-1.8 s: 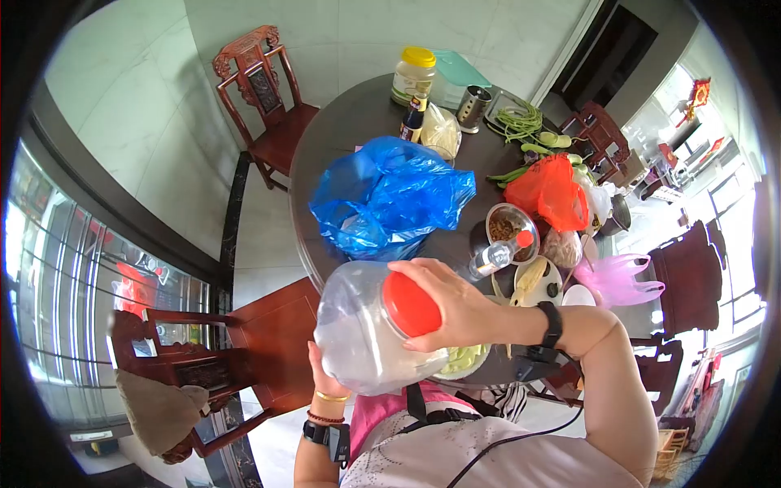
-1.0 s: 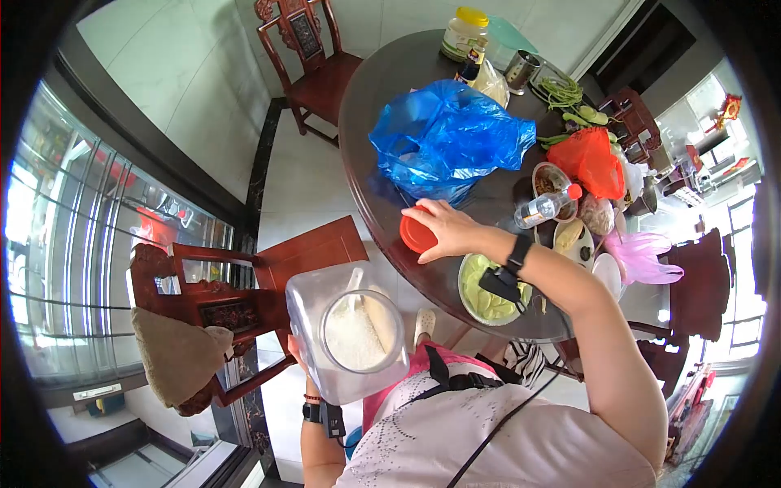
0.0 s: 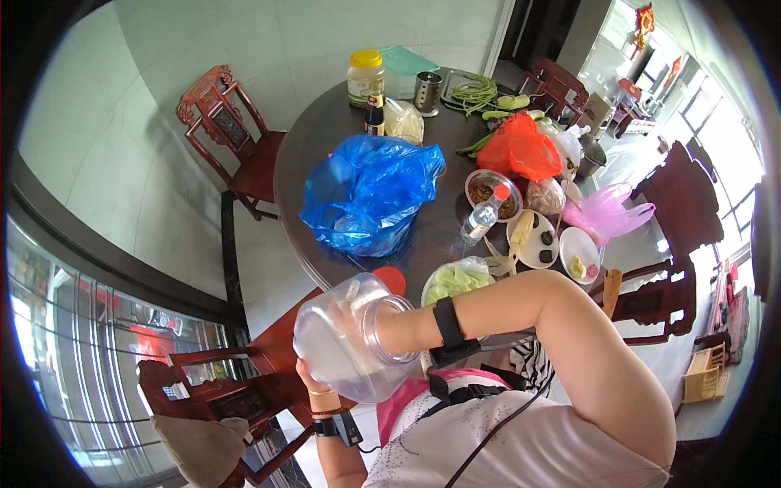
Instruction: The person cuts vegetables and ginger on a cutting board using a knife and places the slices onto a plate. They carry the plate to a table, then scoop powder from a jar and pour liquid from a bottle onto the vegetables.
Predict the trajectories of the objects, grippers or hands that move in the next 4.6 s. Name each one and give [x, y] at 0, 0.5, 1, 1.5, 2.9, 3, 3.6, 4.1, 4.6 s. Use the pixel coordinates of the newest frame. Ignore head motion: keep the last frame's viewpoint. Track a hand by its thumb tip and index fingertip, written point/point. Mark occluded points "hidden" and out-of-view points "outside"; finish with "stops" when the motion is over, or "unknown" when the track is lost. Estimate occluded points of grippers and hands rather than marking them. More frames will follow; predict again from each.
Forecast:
large clear plastic jar of white powder: [350, 338] [351, 349] [361, 348] [383, 332] [365, 335] [364, 336] [378, 337] [379, 335] [373, 339]
white plastic spoon: hidden hidden [379, 323] [474, 290] [484, 298] [502, 290] [498, 286] [487, 277] [467, 273]
left hand: [293, 360]/[310, 331] [300, 364]/[315, 341] [313, 365]/[327, 345] [335, 341]/[353, 325] [321, 348]/[336, 332] [319, 348]/[334, 332] [328, 344]/[348, 328] [329, 342]/[348, 327] [323, 348]/[343, 331]
right hand: [357, 345]/[330, 315] [365, 355]/[361, 347] [388, 328]/[387, 331] [501, 283]/[495, 285] [506, 299]/[505, 298] [516, 294]/[518, 294] [512, 295]/[517, 296] [499, 291]/[498, 284] [480, 283]/[480, 279]

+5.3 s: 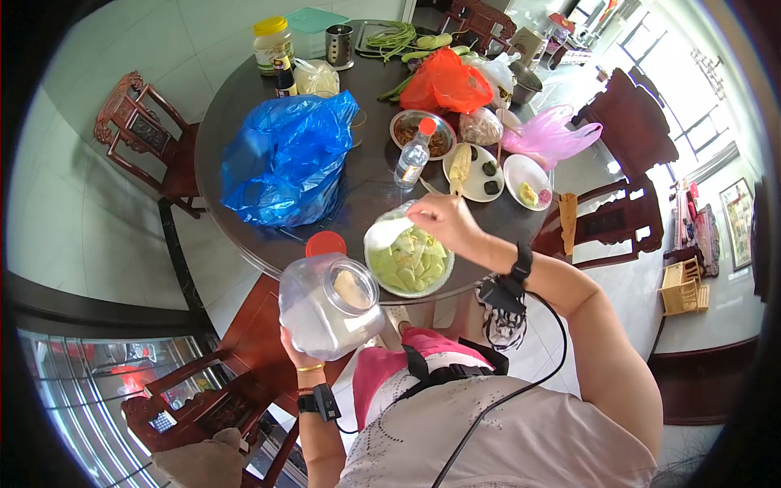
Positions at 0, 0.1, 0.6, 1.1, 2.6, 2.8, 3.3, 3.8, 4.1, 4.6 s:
large clear plastic jar of white powder: [328, 306] [332, 303] [326, 319] [304, 364] [309, 329] [311, 319] [313, 315] [308, 313] [321, 311] [319, 294]
red jar lid: [326, 246] [326, 246] [326, 246] [326, 246] [306, 308] [319, 305] [329, 292] [327, 284] [366, 280] [345, 253]
white plastic spoon: [386, 232] [364, 260] [345, 314] [312, 356] hidden hidden hidden hidden hidden hidden
left hand: [278, 327]/[296, 303] [283, 323]/[301, 299] [278, 347]/[291, 321] [272, 401]/[275, 373] [262, 360]/[274, 333] [266, 349]/[281, 322] [267, 338]/[283, 312] [263, 341]/[273, 315] [270, 343]/[281, 319] [268, 334]/[279, 304]
right hand: [417, 212]/[417, 214] [391, 242]/[388, 239] [345, 269]/[349, 265] [393, 244]/[395, 246] [337, 331]/[271, 307] [351, 327]/[285, 304] [351, 323]/[299, 271] [340, 315]/[300, 250] [333, 274]/[343, 237] [342, 281]/[327, 224]

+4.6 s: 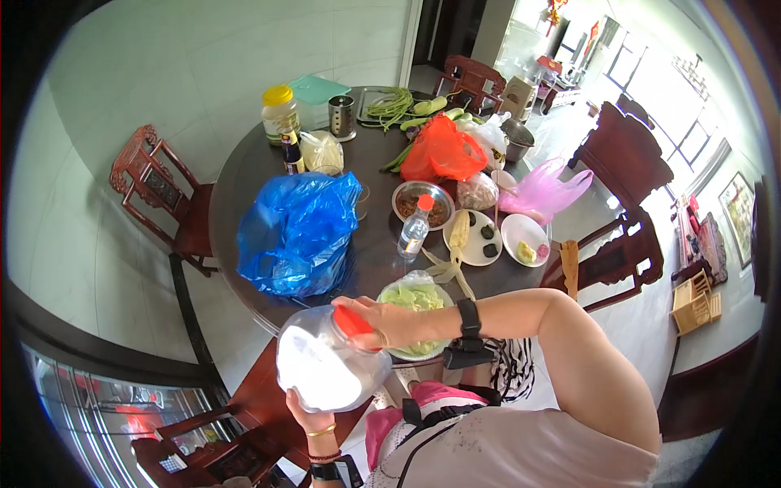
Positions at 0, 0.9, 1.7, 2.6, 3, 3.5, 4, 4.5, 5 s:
large clear plastic jar of white powder: [331, 359] [397, 133] [371, 166] stops
red jar lid: [354, 325] [402, 105] [369, 147] stops
clear bottle with red cap: [415, 229] [415, 229] [415, 229] [442, 225] [391, 386] [386, 391] [393, 382] [389, 392] [388, 406]
left hand: [285, 392]/[295, 367] [324, 323]/[321, 309] [344, 336]/[341, 333] [347, 352]/[346, 340] [391, 404]/[393, 380] [383, 399]/[386, 396] [387, 386]/[396, 393] [386, 394]/[396, 403] [385, 407]/[394, 413]
right hand: [352, 349]/[337, 300] [404, 123]/[400, 85] [367, 151]/[371, 127] [456, 202]/[450, 199] [398, 362]/[392, 367] [396, 359]/[390, 375] [408, 348]/[395, 364] [402, 359]/[389, 375] [400, 373]/[386, 388]

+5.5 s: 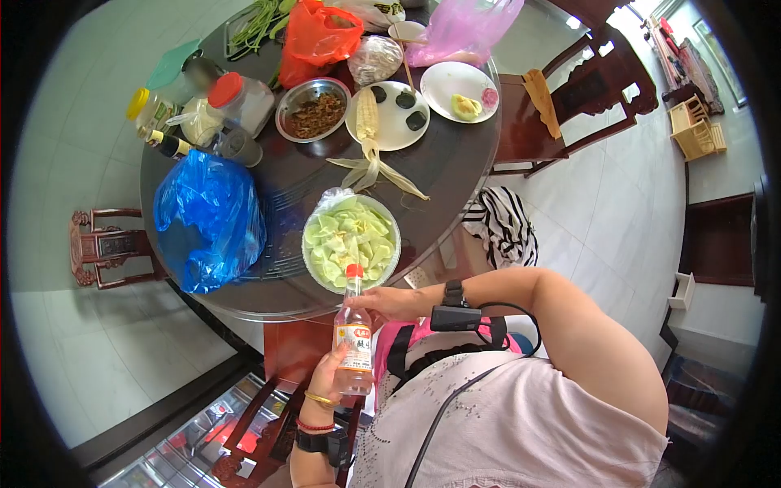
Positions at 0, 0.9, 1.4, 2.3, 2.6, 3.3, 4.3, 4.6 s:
clear bottle with red cap: [353, 335] [334, 338] [349, 354] [353, 351] [351, 351] [344, 326] [330, 317] [291, 291]
left hand: [341, 345]/[360, 348] [316, 347]/[343, 347] [331, 362]/[360, 364] [338, 357]/[361, 361] [337, 358]/[358, 362] [328, 331]/[351, 333] [314, 316]/[338, 324] [294, 309]/[273, 295]
right hand: [347, 302]/[343, 318] [319, 306]/[319, 325] [339, 325]/[336, 345] [351, 321]/[346, 341] [347, 319]/[341, 339] [344, 293]/[333, 313] [336, 278]/[324, 300] [317, 277]/[312, 300]

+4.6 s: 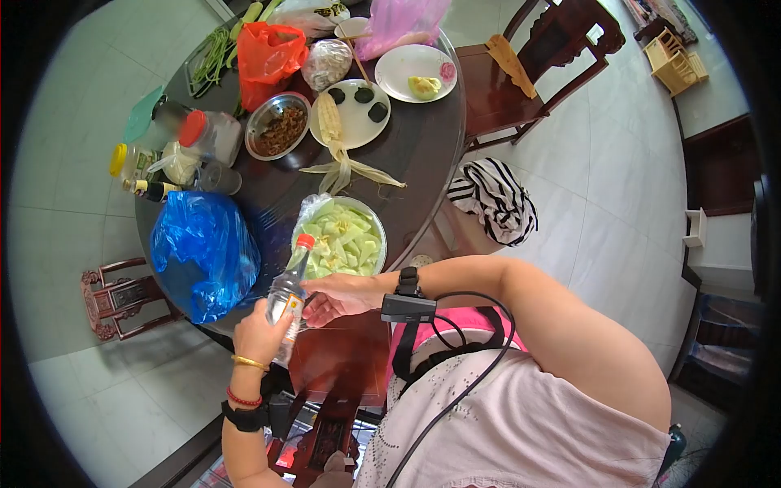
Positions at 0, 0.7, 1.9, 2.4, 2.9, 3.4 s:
clear bottle with red cap: [286, 301] [290, 297] [242, 175] stops
left hand: [287, 318]/[267, 308] [287, 323]/[267, 290] [277, 315]/[276, 312] [290, 234]/[287, 231] [301, 221]/[298, 218] [295, 220]/[295, 218]
right hand: [303, 284]/[304, 306] [314, 278]/[317, 297] [227, 177]/[226, 164] [273, 170]/[269, 163] [318, 195]/[316, 189] [312, 194]/[313, 192]

